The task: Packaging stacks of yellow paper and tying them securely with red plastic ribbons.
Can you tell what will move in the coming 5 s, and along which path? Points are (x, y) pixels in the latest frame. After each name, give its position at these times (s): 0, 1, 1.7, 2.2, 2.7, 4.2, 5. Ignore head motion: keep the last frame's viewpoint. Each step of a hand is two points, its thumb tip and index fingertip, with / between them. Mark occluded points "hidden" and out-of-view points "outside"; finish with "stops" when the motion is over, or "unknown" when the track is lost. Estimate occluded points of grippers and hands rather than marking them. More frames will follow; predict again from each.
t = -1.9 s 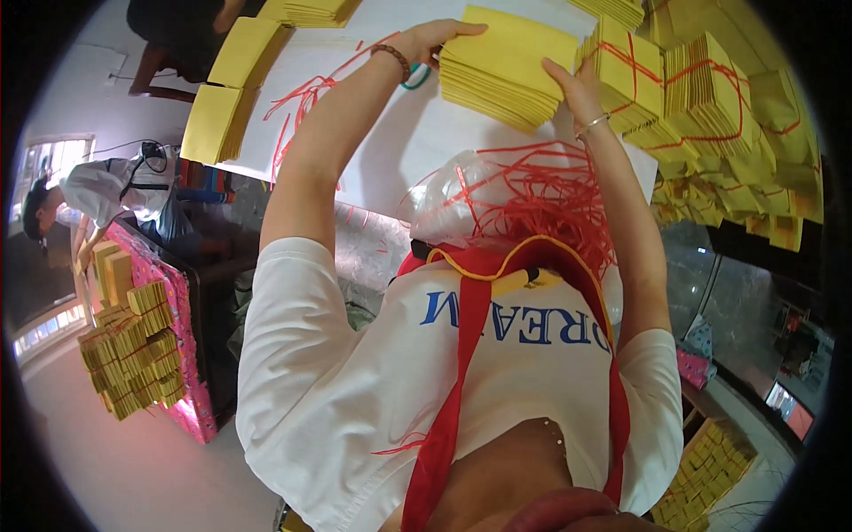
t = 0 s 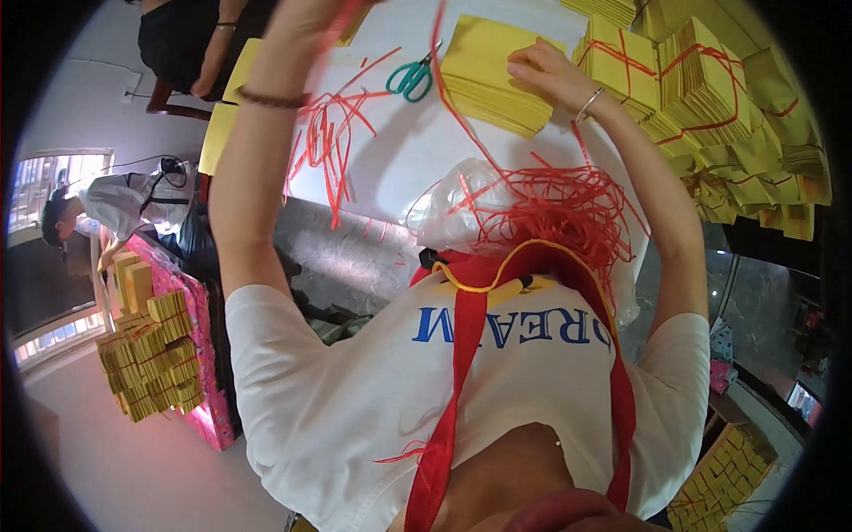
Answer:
stack of yellow paper: (499, 72) (506, 62) (506, 62) (506, 62) (506, 62) (496, 58) (529, 171)
red plastic ribbon: (446, 93) (530, 94) (532, 56) (518, 22) (505, 25) (518, 78) (446, 186)
left hand: outside (539, 157)/(549, 162) (523, 58)/(518, 57) (507, 61)/(505, 49) (493, 47)/(495, 35) (480, 115)/(471, 111) (464, 171)/(490, 131)
right hand: (512, 71)/(518, 62) (507, 31)/(510, 53) (529, 19)/(509, 45) outside/(530, 8) outside/(513, 1) (511, 44)/(510, 58) (572, 235)/(552, 241)

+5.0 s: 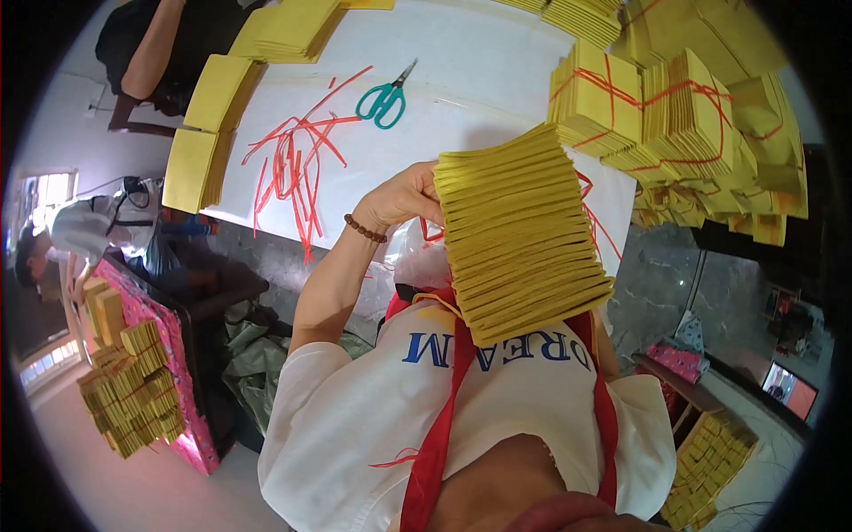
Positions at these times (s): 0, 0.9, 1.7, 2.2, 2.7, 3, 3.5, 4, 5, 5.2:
stack of yellow paper: (522, 233) (546, 258) (549, 253) (546, 247) (541, 254) (569, 265) (475, 184) (423, 122) (448, 133) (448, 133)
red plastic ribbon: (429, 229) (467, 234) (484, 235) (479, 256) (518, 168) (440, 183) (438, 145) (395, 127) (437, 102) (438, 113)
left hand: (448, 215)/(475, 170) (471, 195)/(504, 168) (511, 182)/(513, 173) (471, 225)/(493, 208) (586, 170)/(589, 155) (567, 318)/(577, 254) (427, 140)/(428, 138) (364, 105)/(372, 111) (395, 77)/(411, 25) (447, 86)/(469, 39)
right hand: (554, 278)/(534, 281) (543, 201)/(524, 202) (570, 247)/(550, 246) (575, 269)/(554, 269) (535, 224)/(512, 224) (534, 222)/(511, 220) (537, 163)/(510, 167) (532, 100)/(512, 114) (408, 103)/(407, 109) (405, 109)/(401, 113)

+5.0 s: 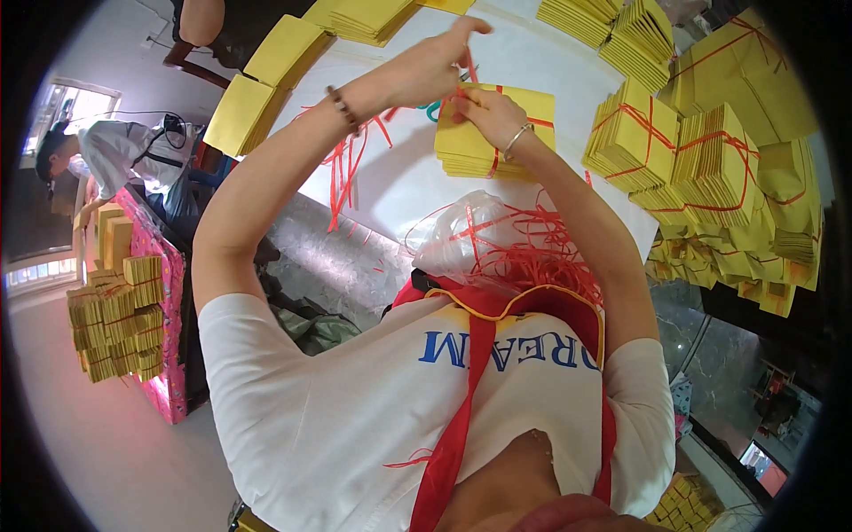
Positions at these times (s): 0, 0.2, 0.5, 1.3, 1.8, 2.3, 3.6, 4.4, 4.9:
red plastic ribbon: (487, 104) (486, 114) (490, 95) (495, 118) (481, 112) (488, 121) (460, 102) (453, 103) (465, 116)
left hand: (456, 71)/(480, 29) (500, 89)/(528, 53) (465, 62)/(460, 52) (470, 101)/(464, 96) (465, 94)/(465, 103) (438, 105)/(445, 92) (444, 82)/(446, 93) (415, 96)/(392, 48) (432, 107)/(440, 96)
right hand: (460, 100)/(457, 107) (456, 105)/(451, 109) (461, 98)/(458, 118) (487, 73)/(483, 81) (477, 107)/(489, 99) (507, 132)/(516, 140) (451, 105)/(461, 104) (444, 106)/(437, 101) (443, 107)/(444, 106)

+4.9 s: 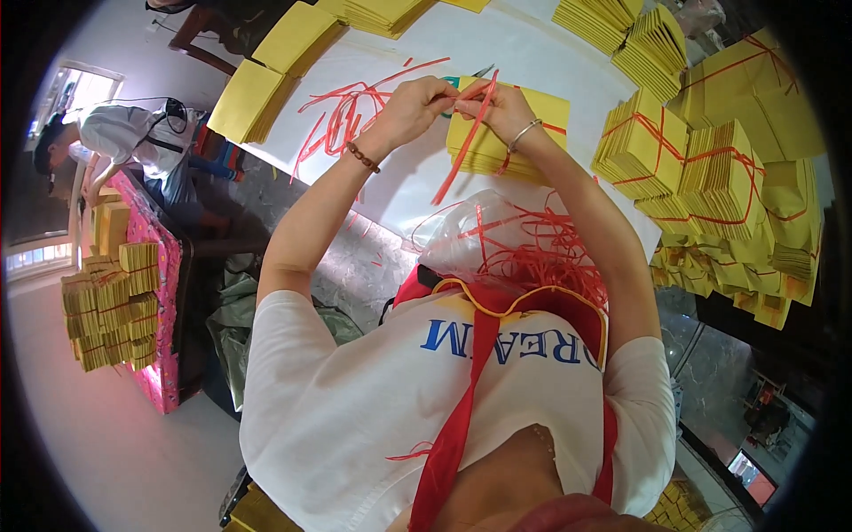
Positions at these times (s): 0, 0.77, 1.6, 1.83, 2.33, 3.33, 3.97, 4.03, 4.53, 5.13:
red plastic ribbon: (482, 114) (484, 121) (490, 114) (483, 114) (496, 116) (511, 119) stops
teal-handled scissors: (458, 85) (458, 85) (458, 85) (458, 85) (458, 85) (408, 59) (527, 180) (530, 176) (403, 105) (422, 63)
left hand: (449, 104)/(458, 93) (456, 107)/(460, 108) (462, 89)/(465, 89) (448, 91)/(445, 89) (431, 81)/(432, 69) (409, 74)/(411, 54) (525, 198)/(537, 186) (531, 193)/(535, 186) (422, 108)/(412, 99) (428, 73)/(427, 55)
right hand: (459, 104)/(461, 103) (467, 97)/(466, 91) (471, 99)/(478, 95) (480, 114)/(491, 113) (500, 123)/(501, 118) (567, 125)/(570, 121) (568, 139)/(574, 134) (569, 141)/(573, 137) (495, 217)/(491, 196) (380, 159)/(392, 152)

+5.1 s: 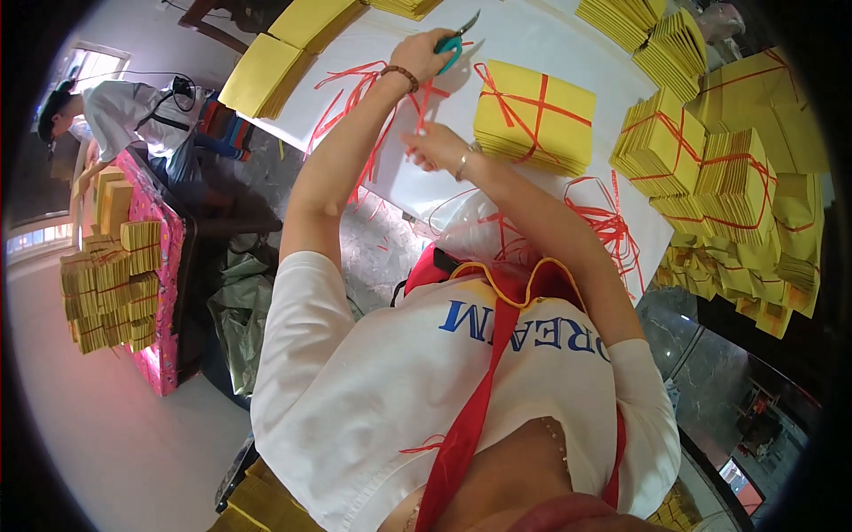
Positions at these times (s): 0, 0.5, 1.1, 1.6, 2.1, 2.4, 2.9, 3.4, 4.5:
stack of yellow paper: (534, 117) (534, 117) (540, 114) (550, 96) (557, 111) (558, 112) (546, 118) (552, 123) (552, 112)
red plastic ribbon: (539, 104) (539, 104) (551, 83) (549, 87) (557, 107) (558, 109) (547, 115) (554, 118) (553, 107)
teal-handled scissors: (453, 43) (469, 87) (472, 77) stops
left hand: (455, 54)/(454, 37) (472, 86)/(468, 75) (466, 63)/(492, 63) (488, 26)/(497, 39) (508, 43)/(522, 54) (502, 41)/(511, 50) (533, 82)/(518, 52) (534, 79)/(527, 63) (552, 105)/(551, 68)
right hand: (402, 137)/(412, 131) (547, 157)/(526, 148) (612, 129)/(577, 112) (617, 109)/(594, 94) (623, 117)/(611, 103) (616, 115)/(604, 100) (591, 115)/(598, 103) (600, 114)/(599, 103) (562, 125)/(587, 95)

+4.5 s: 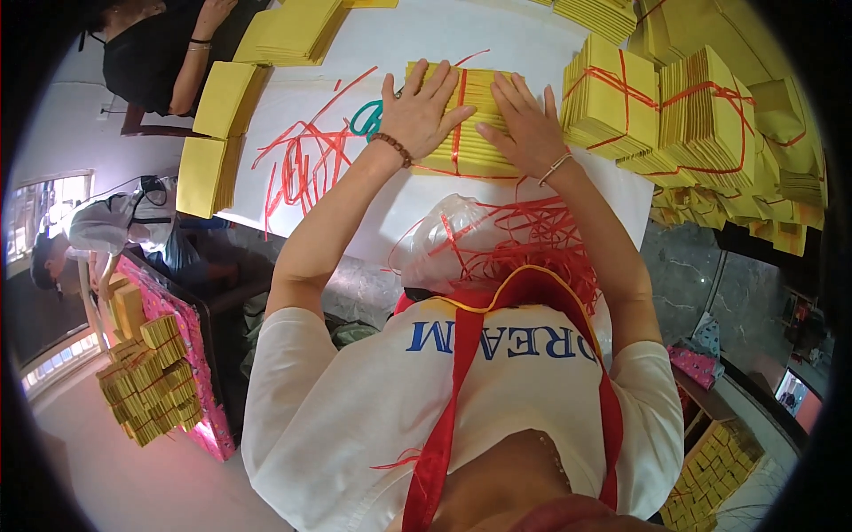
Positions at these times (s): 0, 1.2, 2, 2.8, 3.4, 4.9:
left hand: (464, 109)/(451, 69) (384, 85)/(397, 75) (388, 97)/(425, 83) (379, 89)/(421, 93) (392, 91)/(426, 100) (392, 89)/(413, 80)
right hand: (481, 126)/(500, 81) (534, 98)/(511, 84) (542, 105)/(504, 107) (527, 97)/(493, 103) (513, 92)/(494, 94) (520, 96)/(518, 82)

